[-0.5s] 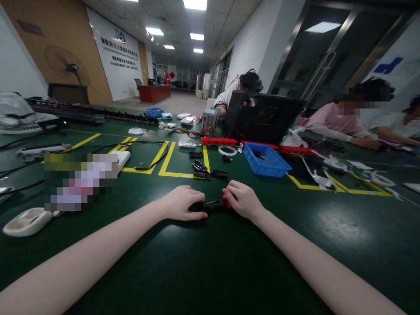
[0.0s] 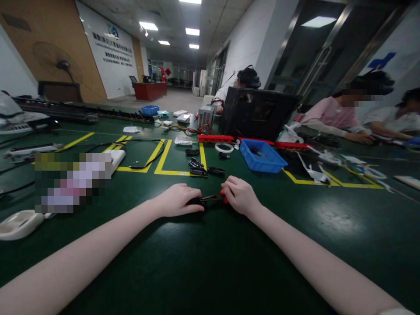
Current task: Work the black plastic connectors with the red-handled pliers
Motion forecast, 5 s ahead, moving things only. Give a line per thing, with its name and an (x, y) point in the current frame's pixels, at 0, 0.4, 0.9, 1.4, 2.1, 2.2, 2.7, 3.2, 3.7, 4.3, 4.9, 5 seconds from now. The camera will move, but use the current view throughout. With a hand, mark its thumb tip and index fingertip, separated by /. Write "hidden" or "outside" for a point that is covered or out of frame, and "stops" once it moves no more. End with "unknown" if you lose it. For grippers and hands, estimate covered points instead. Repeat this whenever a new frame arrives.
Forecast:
red-handled needle-nose pliers: (222, 196) (221, 195) (220, 194) (221, 190) (220, 193) (220, 193) (221, 192) (221, 192) (221, 190) (212, 195) (203, 190) (202, 186)
left hand: (203, 208)/(198, 203) (203, 206)/(199, 199) (203, 205)/(199, 197) (203, 206)/(198, 200) (203, 208)/(196, 202) (203, 208)/(196, 202) (203, 204)/(198, 199) (203, 204)/(196, 200) (203, 209)/(199, 199) (209, 214)/(209, 195) (207, 192)/(209, 191) (206, 188)/(208, 188)
right hand: (222, 185)/(223, 194) (220, 185)/(221, 193) (221, 203)/(218, 185) (229, 192)/(220, 183) (227, 196)/(221, 189) (226, 196)/(221, 189) (227, 197)/(222, 190) (226, 194)/(223, 187) (227, 191)/(224, 183) (218, 196)/(216, 183) (211, 202)/(212, 180) (214, 198)/(212, 181)

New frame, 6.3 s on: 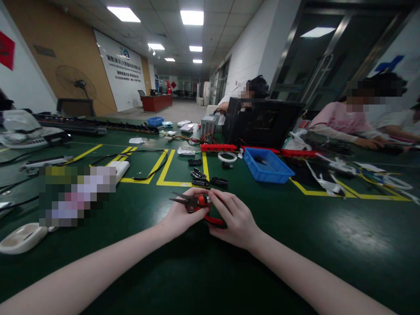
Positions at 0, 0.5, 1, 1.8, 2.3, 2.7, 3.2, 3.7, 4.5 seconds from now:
red-handled needle-nose pliers: (201, 202) (203, 203) (204, 204) (211, 209) (228, 195) (225, 201) (226, 201) (227, 197) (226, 201)
left hand: (208, 209)/(209, 193) (210, 213)/(210, 194) (213, 215)/(212, 192) (214, 218)/(213, 200) (201, 216)/(201, 204) (200, 214)/(204, 206) (200, 211)/(205, 204) (199, 209)/(206, 202) (199, 210)/(204, 197)
right hand: (213, 219)/(208, 191) (214, 221)/(211, 192) (214, 213)/(211, 188) (219, 212)/(213, 194) (232, 200)/(229, 188) (225, 208)/(226, 192) (226, 208)/(227, 196) (227, 204)/(228, 192) (225, 208)/(228, 197)

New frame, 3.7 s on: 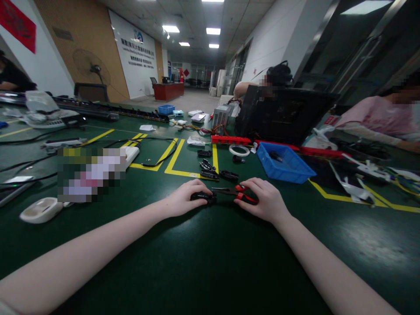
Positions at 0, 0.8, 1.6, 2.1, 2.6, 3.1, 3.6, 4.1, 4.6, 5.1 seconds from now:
red-handled needle-nose pliers: (238, 192) (236, 196) (234, 197) (234, 197) (236, 199) (235, 200) stops
left hand: (207, 201)/(215, 195) (207, 202)/(213, 190) (212, 205)/(210, 194) (213, 208)/(209, 195) (213, 208)/(210, 197) (210, 214)/(211, 201) (210, 214)/(211, 200) (212, 215)/(212, 201) (213, 215)/(213, 205) (211, 213)/(214, 194)
right hand: (236, 200)/(239, 187) (235, 203)/(238, 193) (233, 205)/(237, 195) (234, 205)/(237, 193) (239, 203)/(237, 192) (241, 202)/(235, 192) (241, 203)/(233, 195) (229, 209)/(234, 204) stops

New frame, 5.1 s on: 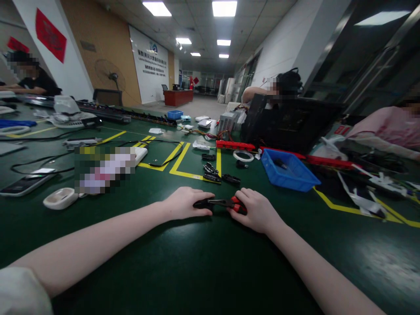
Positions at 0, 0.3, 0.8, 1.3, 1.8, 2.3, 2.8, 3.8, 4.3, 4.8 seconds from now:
left hand: (211, 213)/(215, 196) (211, 213)/(217, 198) (212, 214)/(217, 197) (213, 213)/(217, 198) (213, 214)/(217, 199) (213, 214)/(215, 201) (213, 217)/(213, 203) (214, 214)/(212, 205) (213, 216)/(215, 204) (213, 215)/(216, 205)
right hand: (230, 209)/(236, 205) (230, 209)/(236, 204) (231, 208)/(236, 200) (232, 205)/(235, 193) (231, 207)/(235, 200) stops

